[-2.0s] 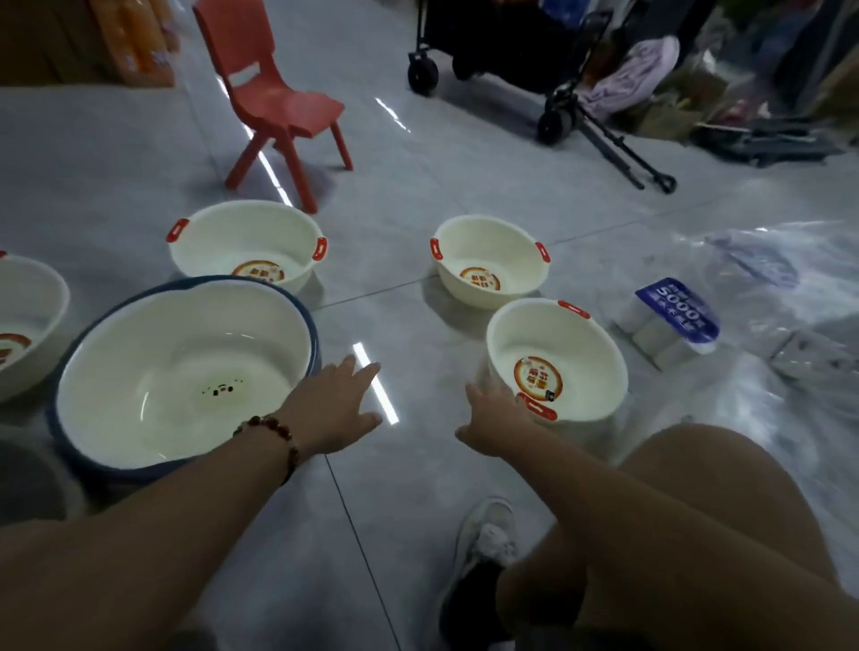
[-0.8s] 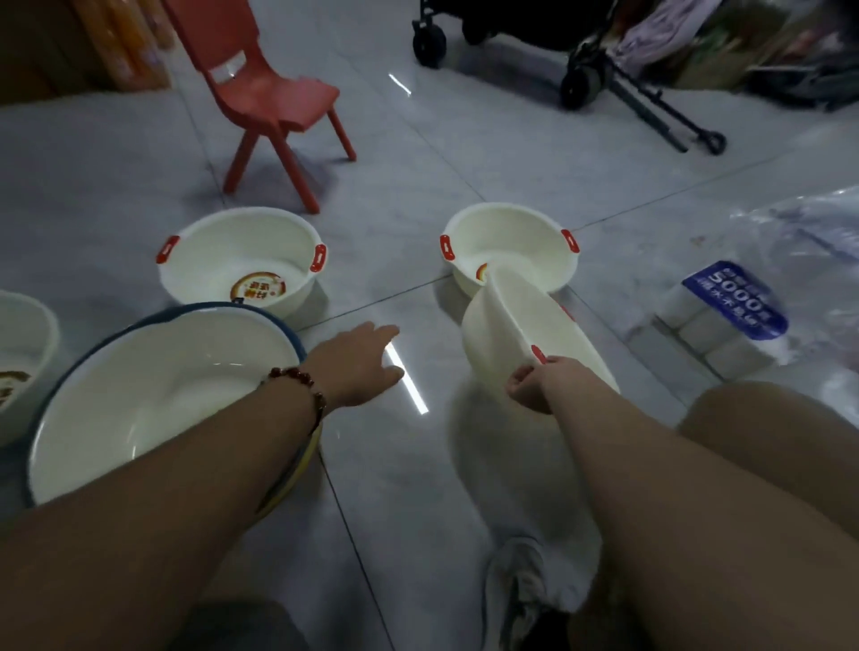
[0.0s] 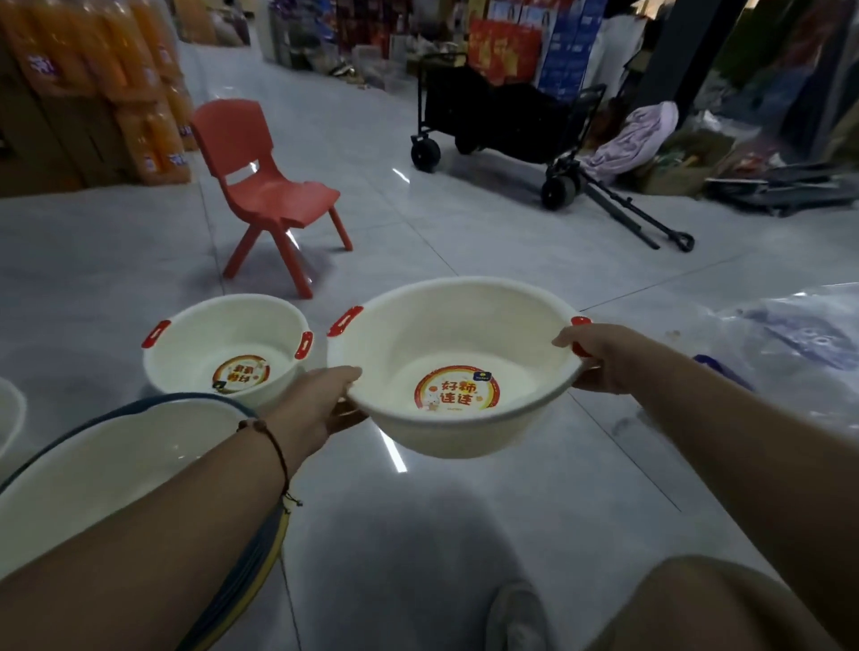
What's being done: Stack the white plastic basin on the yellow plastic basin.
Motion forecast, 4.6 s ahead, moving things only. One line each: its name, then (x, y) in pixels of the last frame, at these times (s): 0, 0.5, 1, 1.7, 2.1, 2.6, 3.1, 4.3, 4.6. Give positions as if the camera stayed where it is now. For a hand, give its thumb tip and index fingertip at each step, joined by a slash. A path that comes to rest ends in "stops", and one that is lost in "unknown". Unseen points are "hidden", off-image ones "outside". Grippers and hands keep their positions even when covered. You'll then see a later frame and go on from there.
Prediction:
white basin with red handles: (456, 365) (497, 304) (476, 350) (422, 413) (402, 446) (401, 463) stops
white basin with red handles: (486, 356) (486, 356) (477, 348) (428, 408) (408, 439) hidden hidden hidden hidden
white basin with red handles: (228, 349) (228, 349) (228, 349) (228, 349) (228, 349) (228, 349) (228, 349) (273, 343) (320, 301)
left hand: (364, 373)/(361, 372) (439, 329)/(436, 317) (425, 386)/(417, 380) (368, 441)/(354, 413) (351, 492)/(316, 447) (270, 410)/(255, 362) (208, 400)/(186, 372) (208, 411)/(197, 397) (233, 398)/(226, 381)
right hand: (551, 349)/(564, 348) (551, 323)/(557, 329) (527, 381)/(547, 383) (482, 438)/(494, 434) (466, 460)/(489, 456) (348, 395)/(351, 347) (269, 371)/(281, 367) (281, 343)/(291, 345) (343, 312)/(347, 319)

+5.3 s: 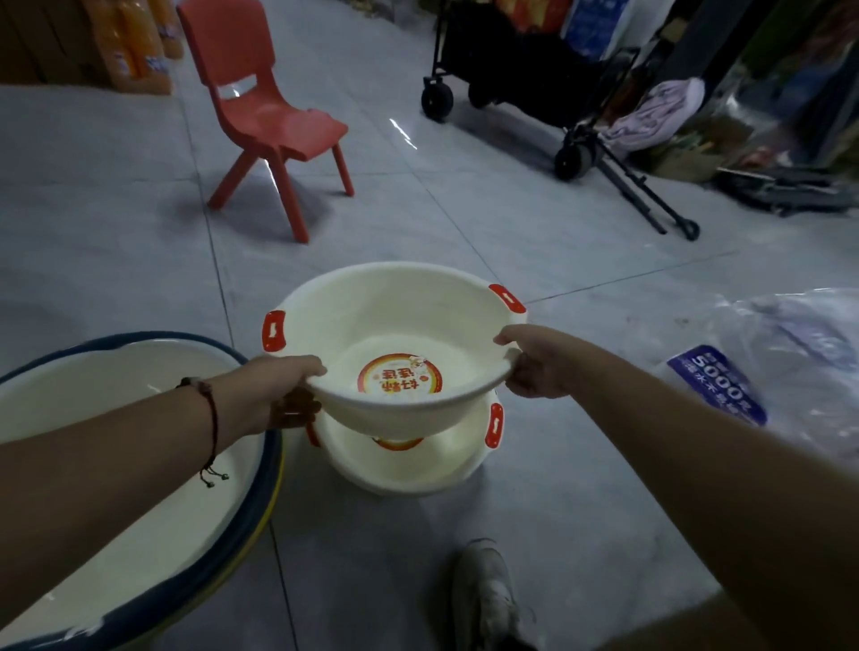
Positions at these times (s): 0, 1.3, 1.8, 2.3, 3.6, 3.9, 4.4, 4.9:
white basin with red handles: (396, 346) (405, 403) (394, 449) stops
left hand: (330, 376)/(316, 375) (351, 450)/(312, 443) (320, 437)/(315, 369) unknown
right hand: (493, 350)/(499, 359) (445, 465)/(458, 455) (401, 420)/(416, 366) outside outside outside outside (217, 313)/(270, 331)

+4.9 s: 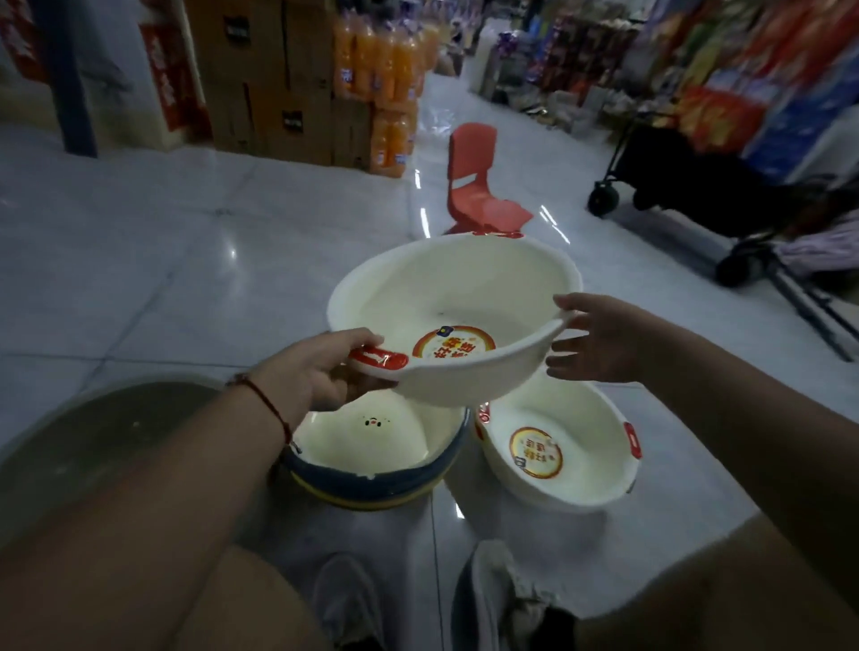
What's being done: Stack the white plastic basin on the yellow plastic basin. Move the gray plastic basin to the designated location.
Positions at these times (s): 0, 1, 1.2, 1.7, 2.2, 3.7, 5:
white basin with red handles: (454, 317) (618, 381) (615, 392) (586, 415) (562, 424) (548, 393) (548, 393)
gray plastic basin: (94, 443) (94, 443) (94, 443) (94, 443) (94, 443) (94, 443) outside
left hand: (388, 348)/(377, 354) (553, 369)/(549, 364) (562, 382)/(559, 375) (534, 433)/(525, 430) (521, 446)/(518, 442) (108, 505)/(64, 421) unknown
right hand: (541, 304)/(543, 324) (681, 436)/(682, 440) (680, 443)/(688, 445) (648, 472)/(650, 472) (604, 486)/(627, 477) (267, 433)/(271, 367) outside

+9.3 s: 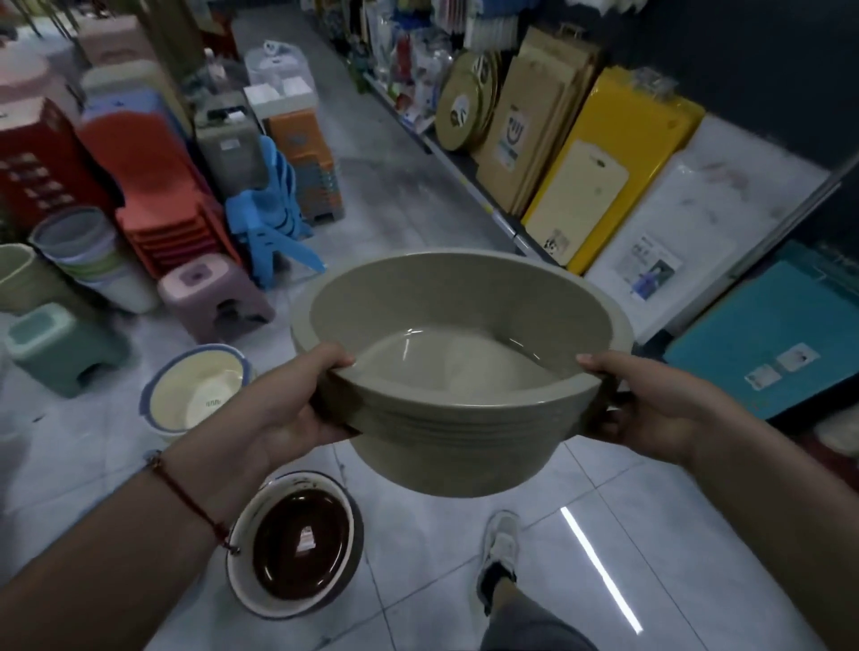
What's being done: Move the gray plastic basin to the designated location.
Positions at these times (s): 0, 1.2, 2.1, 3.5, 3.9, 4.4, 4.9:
gray plastic basin: (460, 369) (358, 141) (391, 68) outside outside outside outside
left hand: (354, 362)/(363, 359) (301, 154)/(302, 157) (350, 76)/(349, 86) (350, 0)/(351, 1) outside outside outside
right hand: (571, 366)/(577, 368) (415, 144)/(422, 152) (432, 61)/(436, 73) outside outside outside outside

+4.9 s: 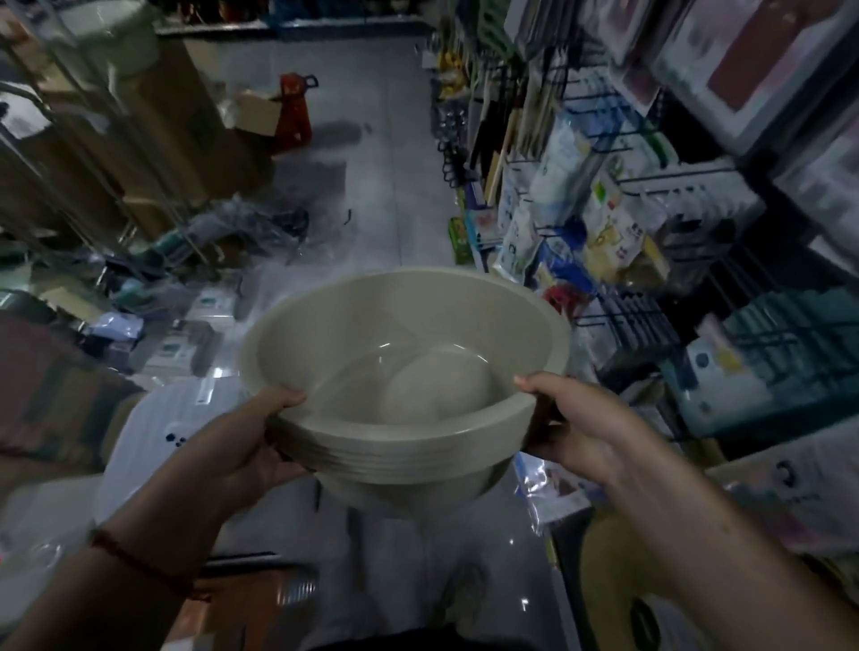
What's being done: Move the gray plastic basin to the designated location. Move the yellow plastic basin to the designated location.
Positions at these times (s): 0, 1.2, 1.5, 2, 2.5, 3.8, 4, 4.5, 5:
gray plastic basin: (407, 385) (320, 172) (291, 163) (210, 206) (195, 294) (214, 308) (214, 308) hidden hidden
left hand: (309, 400)/(321, 397) (266, 183)/(270, 190) (245, 186)/(248, 196) (180, 238)/(185, 243) (207, 321)/(205, 323) (170, 338)/(146, 360) (18, 282)/outside outside outside
right hand: (508, 380)/(509, 375) (372, 159)/(375, 158) (331, 141)/(333, 144) (235, 177)/(239, 181) (227, 263)/(225, 265) (166, 298)/(148, 294) (10, 239)/outside outside outside

